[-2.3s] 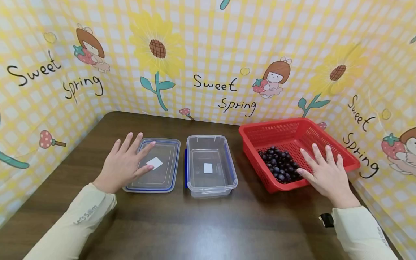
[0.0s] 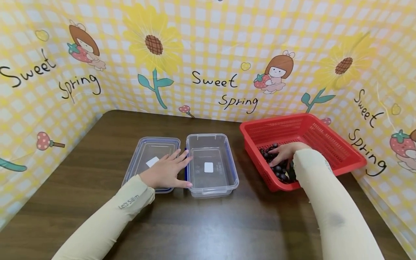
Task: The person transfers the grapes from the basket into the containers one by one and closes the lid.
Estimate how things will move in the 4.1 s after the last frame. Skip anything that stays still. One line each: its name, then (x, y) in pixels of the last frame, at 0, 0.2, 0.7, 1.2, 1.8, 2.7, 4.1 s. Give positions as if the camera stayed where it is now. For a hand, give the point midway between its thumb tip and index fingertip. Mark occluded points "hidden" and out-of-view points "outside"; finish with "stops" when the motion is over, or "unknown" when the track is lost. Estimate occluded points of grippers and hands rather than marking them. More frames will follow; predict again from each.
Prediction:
bunch of dark grapes: (277, 167) (277, 167) (277, 168) (276, 166) (276, 163) (264, 144) (200, 162)

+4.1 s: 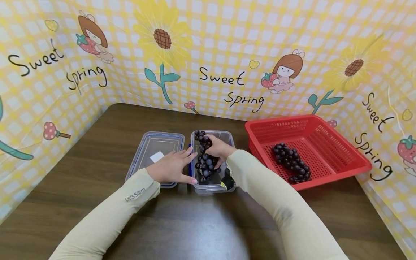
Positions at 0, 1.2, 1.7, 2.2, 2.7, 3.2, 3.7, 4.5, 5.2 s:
bunch of dark grapes: (292, 162) (292, 162) (292, 162) (292, 162) (292, 162) (289, 158) (288, 158) (299, 152) (266, 143)
right hand: (197, 145) (217, 140) (262, 137) (289, 130) (280, 143) (273, 152) (276, 154) (284, 145) (249, 130)

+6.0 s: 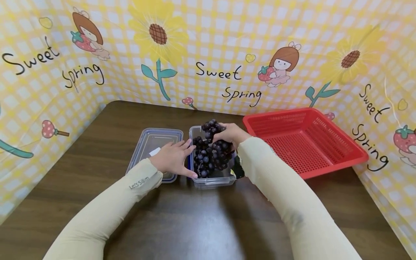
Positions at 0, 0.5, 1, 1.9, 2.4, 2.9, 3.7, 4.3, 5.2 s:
bunch of dark grapes: (220, 144) (220, 154) (220, 157) stops
clear plastic lid with blue trim: (156, 154) (156, 154) (156, 154) (156, 154) (156, 154) (154, 143) (209, 127) (217, 135) (217, 141)
right hand: (207, 132) (211, 140) (209, 139) (169, 160) (165, 180) (165, 170) (229, 144) (234, 133) (234, 135)

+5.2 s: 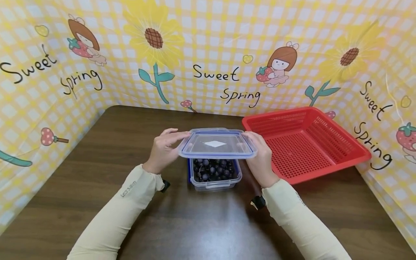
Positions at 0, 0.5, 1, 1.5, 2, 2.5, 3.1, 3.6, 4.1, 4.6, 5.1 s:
clear plastic lid with blue trim: (216, 144) (218, 136) (214, 133) (213, 140) (212, 148) (212, 151) (212, 153) stops
left hand: (183, 138) (184, 143) (183, 140) (185, 143) (186, 150) (186, 153) (187, 155) stops
right hand: (232, 137) (235, 139) (232, 135) (230, 136) (226, 144) (226, 147) (226, 150) (225, 151) (229, 151) (227, 150) (226, 149)

